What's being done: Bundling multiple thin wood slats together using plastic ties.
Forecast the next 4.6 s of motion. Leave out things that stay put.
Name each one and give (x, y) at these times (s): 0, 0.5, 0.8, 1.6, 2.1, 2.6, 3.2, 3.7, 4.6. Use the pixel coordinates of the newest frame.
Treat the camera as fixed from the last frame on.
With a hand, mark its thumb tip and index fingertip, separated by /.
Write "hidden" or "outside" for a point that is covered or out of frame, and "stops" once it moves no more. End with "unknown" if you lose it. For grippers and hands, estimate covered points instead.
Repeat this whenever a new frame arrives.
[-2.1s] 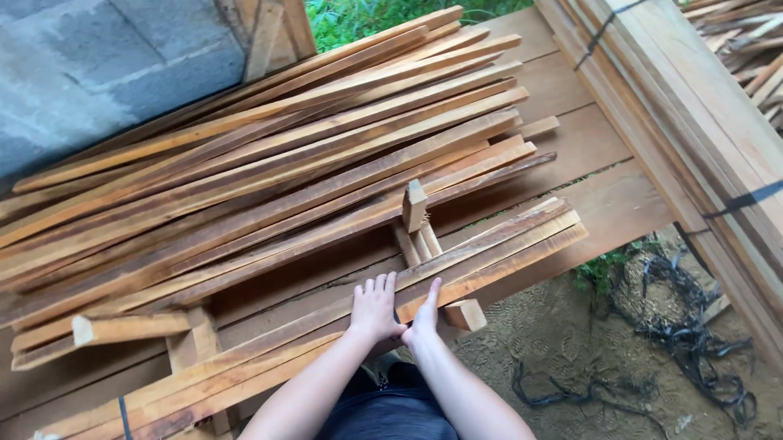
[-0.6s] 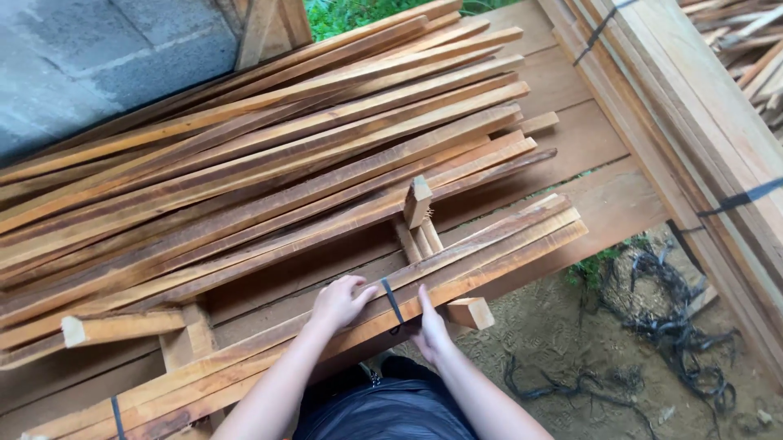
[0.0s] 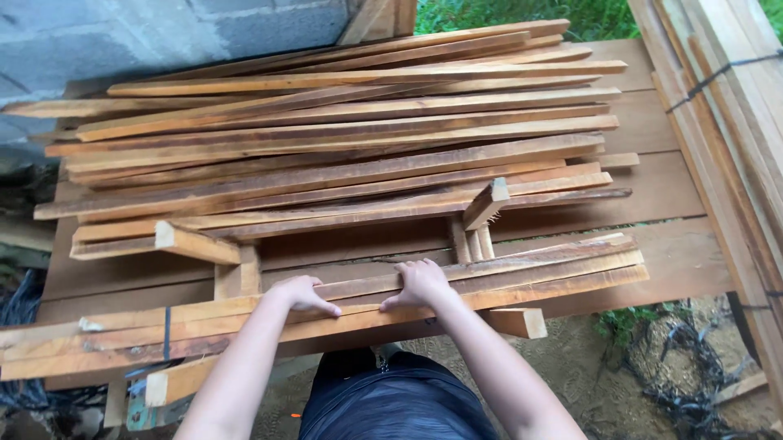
tied bundle of wood slats: (316, 310) (313, 312) (307, 322) stops
left hand: (337, 313)/(323, 292) (339, 320)/(317, 285) (328, 336)/(314, 297) (342, 333)/(334, 292) (343, 332)/(338, 293) (347, 330)/(334, 291) (469, 271)/(445, 274) (480, 265)/(454, 288) (421, 288)/(420, 278)
right hand: (381, 310)/(397, 269) (380, 313)/(398, 275) (397, 325)/(404, 284) (395, 328)/(395, 281) (387, 325)/(398, 285) (374, 322)/(387, 284) (465, 289)/(439, 300) (467, 279)/(432, 288) (434, 321)/(422, 328)

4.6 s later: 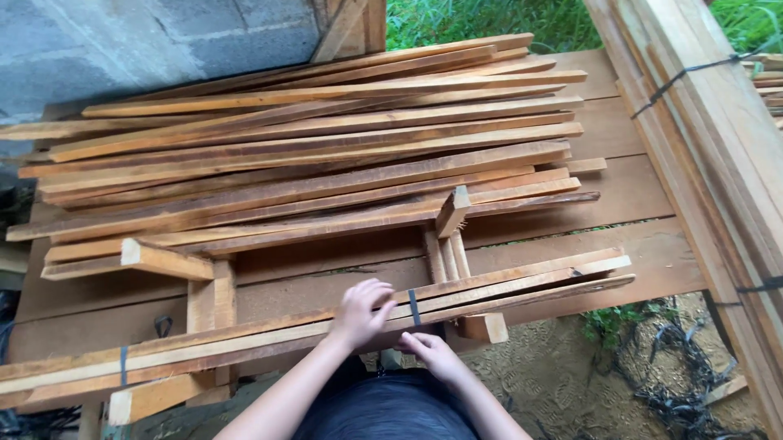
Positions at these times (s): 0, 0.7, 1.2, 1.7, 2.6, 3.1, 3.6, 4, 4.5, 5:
tied bundle of wood slats: (276, 339) (296, 351) (292, 351) (296, 352) (301, 347) (288, 303) (289, 320) stops
left hand: (393, 303)/(393, 293) (218, 366)/(257, 357) (174, 347)/(244, 351) (178, 346)/(248, 357) (280, 349)/(303, 351) (275, 301)/(301, 309) (279, 318)/(304, 316) (330, 344)/(326, 344) (327, 348)/(320, 287) (333, 346)/(322, 287)
right hand: (408, 337)/(398, 344) (229, 368)/(257, 331) (213, 355)/(247, 354) (223, 353)/(249, 348) (296, 322)/(331, 325) (286, 290)/(325, 286) (295, 301)/(325, 290) (349, 337)/(354, 290) (358, 343)/(359, 280) (358, 342)/(360, 280)

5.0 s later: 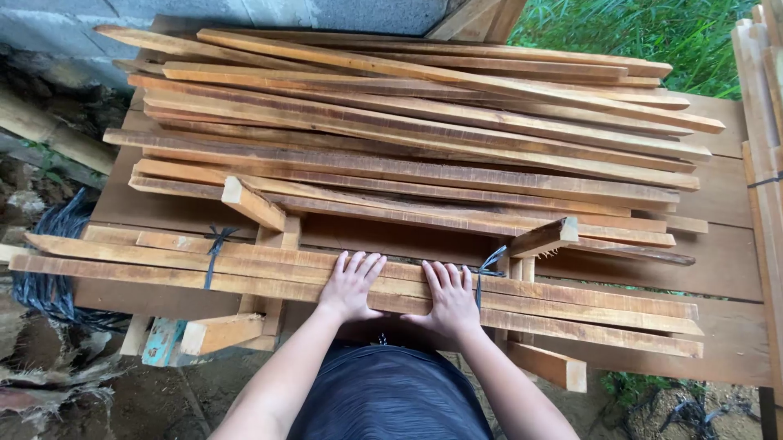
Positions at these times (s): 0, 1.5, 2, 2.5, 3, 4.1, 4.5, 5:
left hand: (377, 316)/(383, 257) (448, 318)/(450, 254) (443, 324)/(446, 264) (446, 318)/(446, 262) (445, 320)/(447, 264) (404, 309)/(408, 254) (452, 276)/(443, 256) (486, 269)/(462, 276)
right hand: (407, 322)/(424, 262) (541, 306)/(498, 296) (554, 293)/(513, 312) (554, 295)/(512, 308) (552, 287)/(513, 306) (482, 314)/(466, 320) (529, 290)/(492, 307) (520, 280)/(483, 292)

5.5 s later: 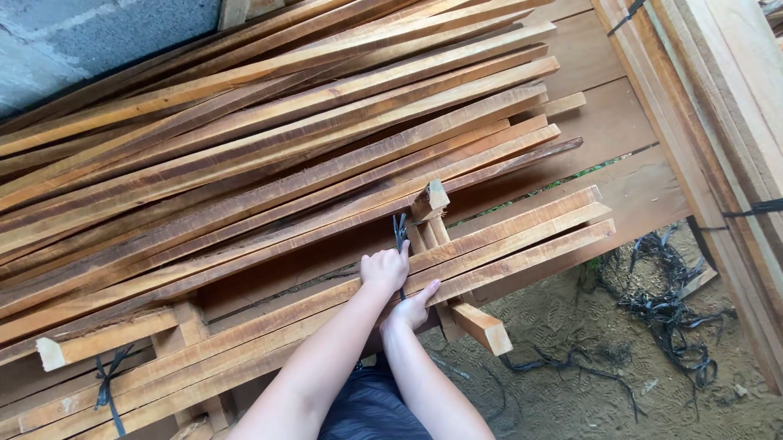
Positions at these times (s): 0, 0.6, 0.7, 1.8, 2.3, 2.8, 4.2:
left hand: (409, 245)/(397, 265) (416, 266)/(398, 269) (419, 266)/(401, 269) (418, 257)/(408, 267) (339, 319)/(310, 277) (304, 352)/(272, 298) (275, 320)/(254, 307)
right hand: (433, 262)/(415, 280) (449, 265)/(422, 287) (455, 265)/(427, 287) (461, 259)/(432, 286) (434, 273)/(415, 299) (345, 351)/(334, 294) (300, 322)/(343, 302)

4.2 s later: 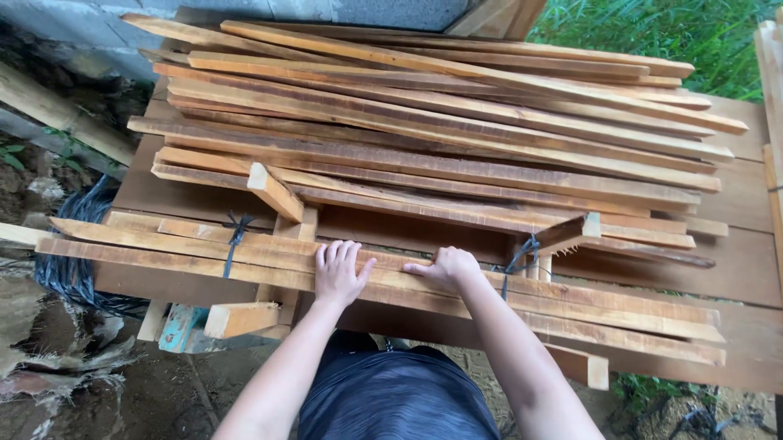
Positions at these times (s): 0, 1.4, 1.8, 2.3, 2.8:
tied bundle of wood slats: (365, 274) (379, 277) (374, 271) (418, 296) outside
left hand: (372, 262)/(358, 244) (328, 269)/(333, 279) (328, 262)/(339, 267) (359, 290)/(393, 280) (595, 429)/(585, 410)
right hand: (403, 270)/(434, 276) (412, 268)/(431, 270) (416, 264)/(438, 263) (496, 295)/(521, 272) outside

